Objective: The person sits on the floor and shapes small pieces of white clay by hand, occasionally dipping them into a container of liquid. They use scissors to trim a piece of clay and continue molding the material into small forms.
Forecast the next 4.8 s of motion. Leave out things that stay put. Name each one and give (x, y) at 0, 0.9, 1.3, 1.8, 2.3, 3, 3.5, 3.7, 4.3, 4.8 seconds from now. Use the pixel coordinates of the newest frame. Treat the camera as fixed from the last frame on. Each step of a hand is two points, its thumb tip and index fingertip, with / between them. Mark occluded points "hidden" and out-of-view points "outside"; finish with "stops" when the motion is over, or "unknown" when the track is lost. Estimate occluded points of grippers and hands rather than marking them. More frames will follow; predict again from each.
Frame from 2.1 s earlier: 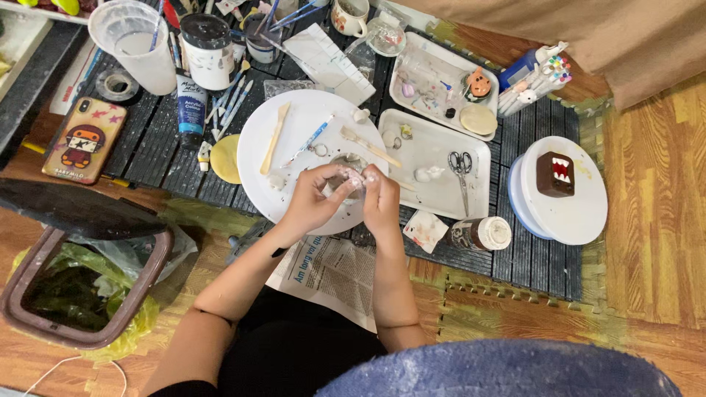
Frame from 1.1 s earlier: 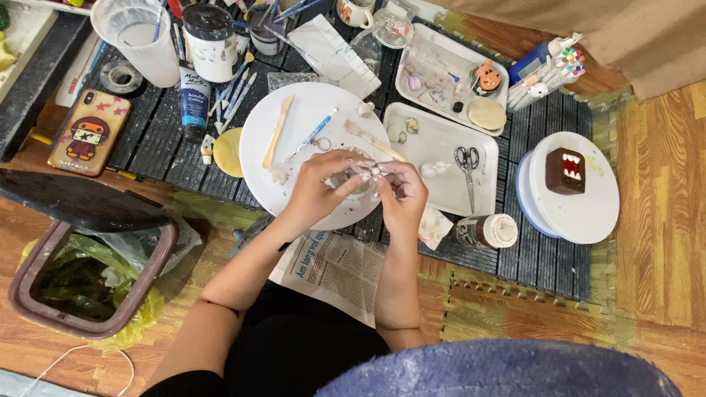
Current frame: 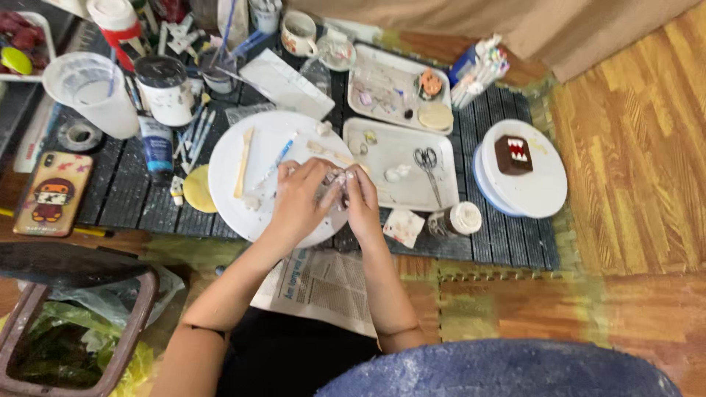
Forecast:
small white clay piece in clear plastic wrap: (341, 178) (330, 186) (332, 190) (332, 182) (332, 181) (324, 172) (330, 170) (331, 168) (328, 175) (319, 179)
left hand: (340, 188)/(335, 176) (327, 193)/(329, 178) (325, 195)/(329, 180) (330, 193)/(329, 182) (328, 191)/(329, 178) (318, 178)/(321, 162) (325, 178)/(324, 163) (328, 176)/(327, 161) (323, 181)/(325, 167) (314, 187)/(314, 173)
right hand: (351, 174)/(341, 182) (340, 188)/(334, 188) (339, 194)/(338, 183) (345, 191)/(347, 187) (346, 187)/(347, 188) (337, 175)/(332, 162) (342, 173)/(342, 164) (343, 174)/(342, 162) (343, 175)/(341, 170) (340, 175)/(333, 170)

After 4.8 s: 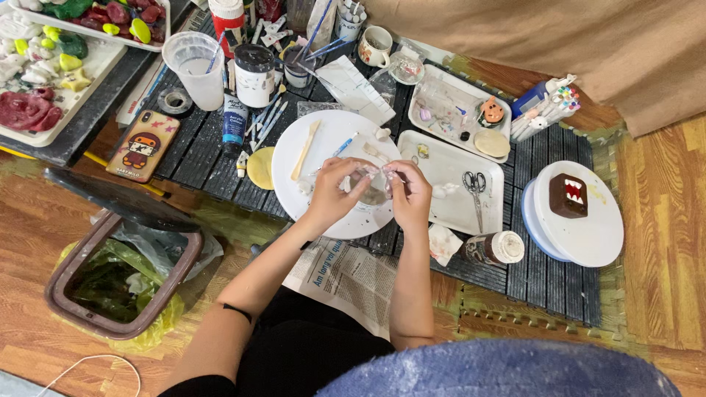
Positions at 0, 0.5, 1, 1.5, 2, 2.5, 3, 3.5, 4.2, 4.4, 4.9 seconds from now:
small white clay piece in clear plastic wrap: (373, 174) (300, 190) (309, 186) (363, 169) (368, 178) (376, 167) (335, 174) (328, 177) (318, 171) stops
left hand: (368, 181)/(370, 168) (309, 187)/(310, 178) (313, 191)/(314, 172) (353, 174)/(362, 156) (367, 184)/(373, 169) (371, 179)/(375, 160) (347, 174)/(348, 156) (335, 181)/(336, 163) (324, 174)/(326, 157) stops
right hand: (393, 175)/(388, 168) (399, 172)/(393, 166) (393, 174)/(395, 157) (376, 187)/(375, 167) (382, 188)/(382, 179) (398, 171)/(395, 165) (396, 168)/(391, 160) (393, 168)/(394, 160) (383, 170)/(386, 161) (383, 169)/(382, 161) (398, 168)/(398, 168)

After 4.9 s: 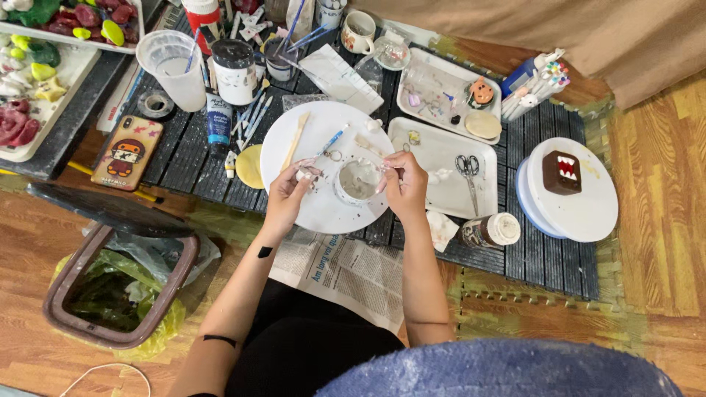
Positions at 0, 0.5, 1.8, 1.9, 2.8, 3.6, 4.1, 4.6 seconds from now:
small white clay piece in clear plastic wrap: (306, 175) (308, 180) (386, 173) (386, 174) (391, 174) (390, 176) (346, 162) (342, 170)
left hand: (310, 179)/(314, 162) (313, 180)/(316, 164) (380, 172)/(388, 152) (376, 173)/(389, 149) (384, 185)/(396, 161) (395, 177)/(384, 172) (354, 172)/(351, 149) (350, 177)/(347, 156)
right hand: (388, 167)/(388, 168) (381, 168)/(379, 161) (397, 177)/(391, 175) (393, 175)/(389, 173) (395, 173)/(388, 164) (403, 171)/(386, 192) (437, 182)/(430, 176) (473, 156)/(485, 151)

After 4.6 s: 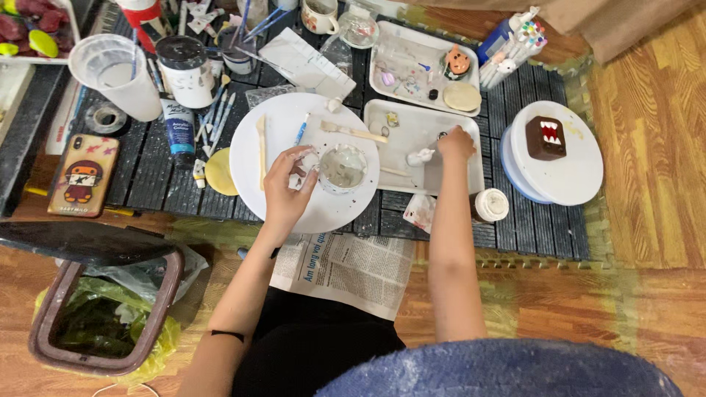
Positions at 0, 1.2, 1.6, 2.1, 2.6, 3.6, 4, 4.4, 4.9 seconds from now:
small white clay piece in clear plastic wrap: (306, 164) (326, 182) (318, 173) (310, 162) (337, 176) (329, 178) (332, 178) (331, 179) (328, 174)
metal scissors: (446, 143) (330, 168) (357, 184) (371, 212) (345, 219) (337, 209) (338, 208) (335, 208) (332, 211)
left hand: (315, 171)/(308, 149) (339, 183)/(342, 175) (362, 197)/(354, 187) (316, 171)/(314, 157) (339, 190)/(332, 168) (329, 191)/(323, 172) (331, 189)/(325, 172) (331, 191)/(324, 180) (327, 185)/(319, 170)
right hand: (444, 133)/(457, 126) (383, 219)/(416, 208) (361, 206)/(375, 189) (346, 234)/(353, 212) (352, 228)/(332, 232) (326, 219)/(326, 224) (337, 223)/(326, 224) (335, 225)/(324, 222) (328, 218)/(321, 222)

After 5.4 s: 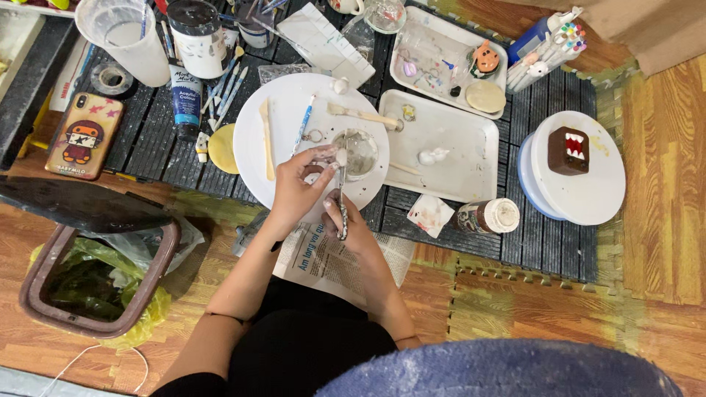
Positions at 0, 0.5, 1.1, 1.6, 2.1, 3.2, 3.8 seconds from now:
small white clay piece in clear plastic wrap: (339, 158) (336, 153) (338, 151) (341, 148) (343, 151) (340, 147) (341, 139)
metal scissors: (342, 195) (344, 196) (343, 191) (344, 187) (347, 179) (343, 174) (346, 172)
left hand: (335, 169)/(333, 149) (332, 166)/(335, 141) (335, 164)/(335, 146) (338, 162)/(339, 141) (340, 164)/(343, 145) (341, 154)/(339, 137) (337, 154)/(336, 134)
right hand: (327, 201)/(325, 206) (339, 209)/(324, 207) (328, 199)/(328, 207) (334, 197)/(331, 208) (350, 185)/(332, 197) (350, 177)/(331, 193) (358, 175)/(326, 190)

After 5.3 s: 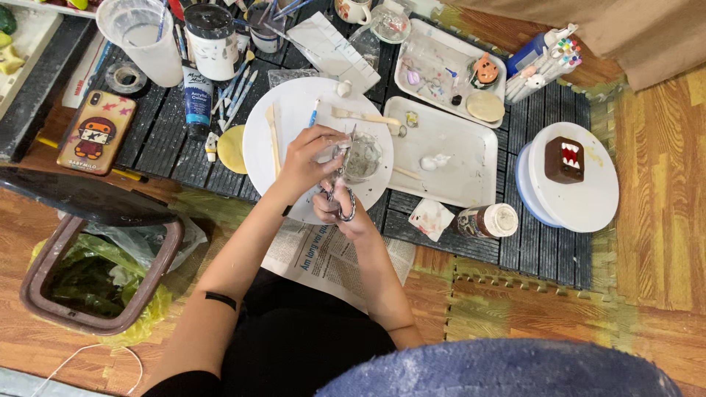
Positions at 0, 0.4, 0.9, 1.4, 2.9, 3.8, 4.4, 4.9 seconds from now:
right hand: (343, 177)/(326, 191) (352, 176)/(329, 190) (364, 183)/(332, 191) (347, 181)/(328, 193) (351, 193)/(317, 180) (329, 189)/(328, 199) (334, 188)/(325, 198) (328, 185)/(322, 196)

